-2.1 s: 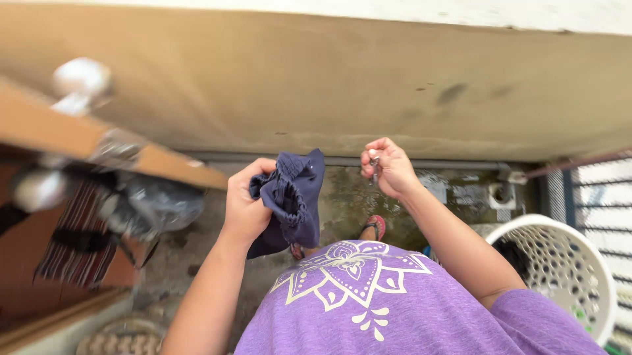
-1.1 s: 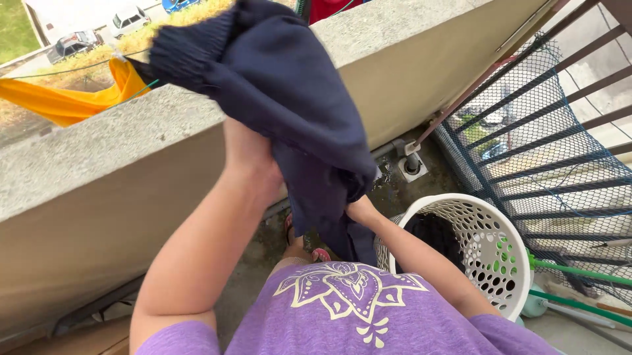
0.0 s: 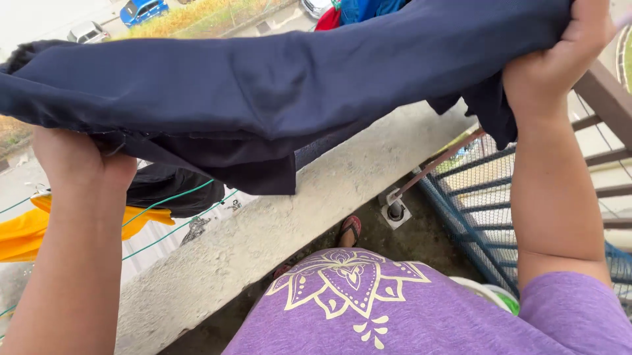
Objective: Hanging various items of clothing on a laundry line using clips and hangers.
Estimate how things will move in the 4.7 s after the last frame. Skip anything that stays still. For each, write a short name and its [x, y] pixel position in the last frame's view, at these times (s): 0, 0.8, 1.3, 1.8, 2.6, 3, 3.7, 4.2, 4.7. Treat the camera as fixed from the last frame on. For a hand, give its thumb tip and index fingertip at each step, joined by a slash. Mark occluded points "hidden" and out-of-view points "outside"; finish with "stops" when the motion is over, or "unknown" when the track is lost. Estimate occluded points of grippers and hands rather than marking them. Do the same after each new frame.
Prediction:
navy blue pants: [286, 89] [293, 90] [330, 99] [324, 102] [348, 49] [330, 32] [334, 27] [357, 95] [364, 77]
left hand: [55, 82]/[82, 65] [248, 31]/[248, 19] [329, 62]/[336, 55] [325, 53]/[332, 44] [285, 56]/[279, 25] [230, 49]/[227, 36] [275, 45]/[279, 31] [323, 122]/[320, 103] [333, 95]/[335, 93]
right hand: [537, 12]/[538, 1] [372, 109]/[367, 100] [365, 100]/[367, 83] [355, 102]/[348, 101] [418, 7]/[413, 8] outside outside [395, 74]/[377, 61] [406, 36]/[396, 43]

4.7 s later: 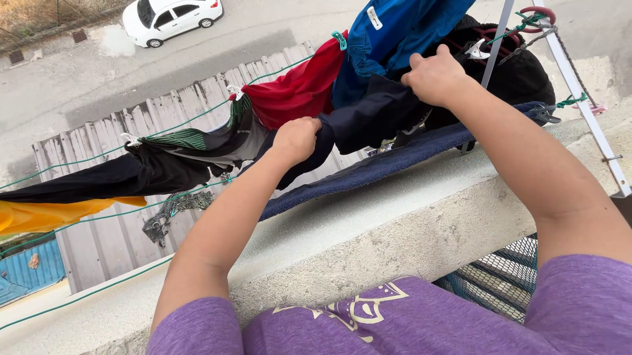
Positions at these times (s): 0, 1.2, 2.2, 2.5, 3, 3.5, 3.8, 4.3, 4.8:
navy blue pants: [355, 118] [359, 115] [365, 158] stops
gray clothes clip: hidden [330, 121] [325, 134] stops
left hand: [310, 137]/[315, 133] [313, 144]/[326, 133] [326, 204]/[334, 178] outside/[412, 347] outside outside outside outside/[333, 349] outside
right hand: [417, 84]/[405, 87] [335, 125]/[331, 115] [437, 231]/[440, 198] outside outside outside outside [360, 330]/[362, 326] outside

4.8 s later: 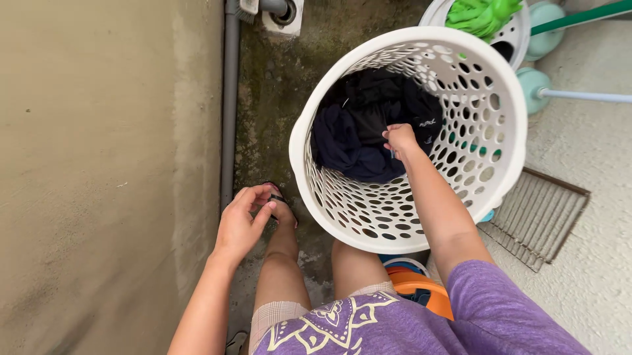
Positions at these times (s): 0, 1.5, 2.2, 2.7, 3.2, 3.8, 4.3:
black pants with white piping: [380, 110] outside outside outside outside outside outside
left hand: [272, 204]/[267, 188] [349, 353]/[388, 326] unknown
right hand: [385, 132]/[386, 128] outside/[483, 262] unknown

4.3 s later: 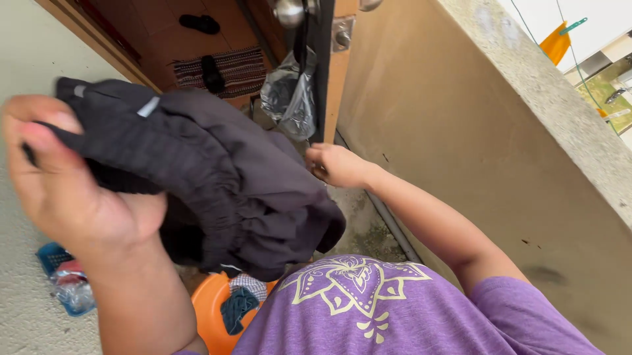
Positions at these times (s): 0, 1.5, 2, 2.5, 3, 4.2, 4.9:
black pants with white piping: [222, 182] [204, 118] [293, 129] [530, 227] [592, 290] outside outside
gray clothes clip: hidden hidden [353, 153] [471, 261] hidden hidden hidden
left hand: [94, 135]/[121, 149] [126, 96]/[137, 105] [280, 96]/[275, 102] [573, 178]/[555, 178] outside outside outside
right hand: [318, 174]/[315, 166] [328, 151]/[321, 143] [349, 161]/[359, 154] [464, 259]/[472, 248] [501, 306]/[521, 287] outside unknown

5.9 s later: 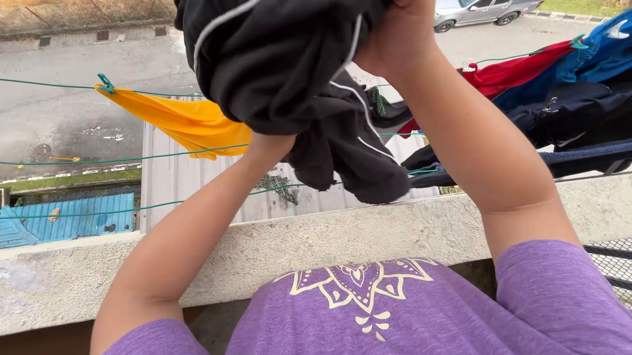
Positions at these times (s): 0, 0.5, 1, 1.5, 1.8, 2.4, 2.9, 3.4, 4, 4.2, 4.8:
black pants with white piping: [301, 84] [316, 164] [303, 151] [307, 141] [269, 131] [313, 135] [361, 94] [349, 67] [342, 162] [346, 158] [345, 151]
gray clothes clip: hidden hidden hidden hidden hidden [429, 95] [483, 68] hidden hidden hidden hidden
left hand: [318, 122]/[310, 101] [276, 193]/[265, 164] [281, 126]/[278, 138] [297, 106]/[307, 113] [248, 87]/[254, 87] [207, 115]/[207, 106] [256, 82]/[243, 71] [290, 53]/[286, 32] [315, 158]/[304, 130] [295, 173]/[292, 152] [270, 148]/[276, 145]
right hand: outside [366, 178]/[364, 169] [369, 176]/[369, 167] [348, 201]/[323, 170] [337, 194]/[320, 167] [406, 109]/[412, 97] [469, 38]/[459, 37] unknown

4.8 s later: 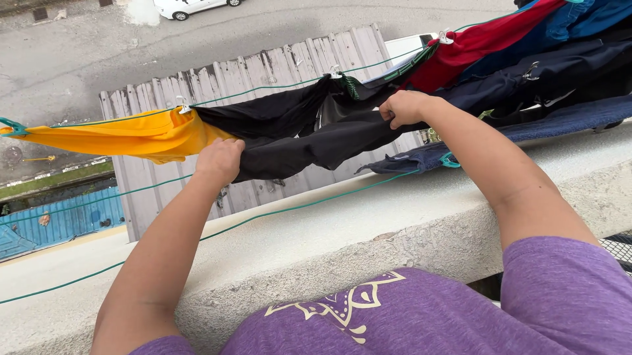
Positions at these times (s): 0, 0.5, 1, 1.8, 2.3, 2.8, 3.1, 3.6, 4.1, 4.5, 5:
black pants with white piping: [316, 146] [306, 138] [305, 153] [303, 142] [307, 154] [329, 167] [329, 167] [329, 167] hidden hidden hidden
gray clothes clip: hidden [361, 98] [309, 123] [322, 126] [321, 142] [314, 134] [314, 134] [314, 134] hidden hidden hidden
left hand: [231, 158]/[238, 153] [228, 155]/[231, 137] [307, 117]/[307, 126] [286, 146]/[284, 137] [288, 154]/[285, 154] [299, 189]/[298, 151] [364, 309]/[369, 264] outside outside outside [414, 337]/[411, 320]
right hand: [395, 129]/[389, 120] [370, 110]/[359, 94] [318, 131]/[296, 106] [325, 129]/[323, 116] [321, 146]/[323, 135] [411, 179]/[409, 137] [517, 283]/[524, 252] outside outside outside [436, 325]/[440, 324]

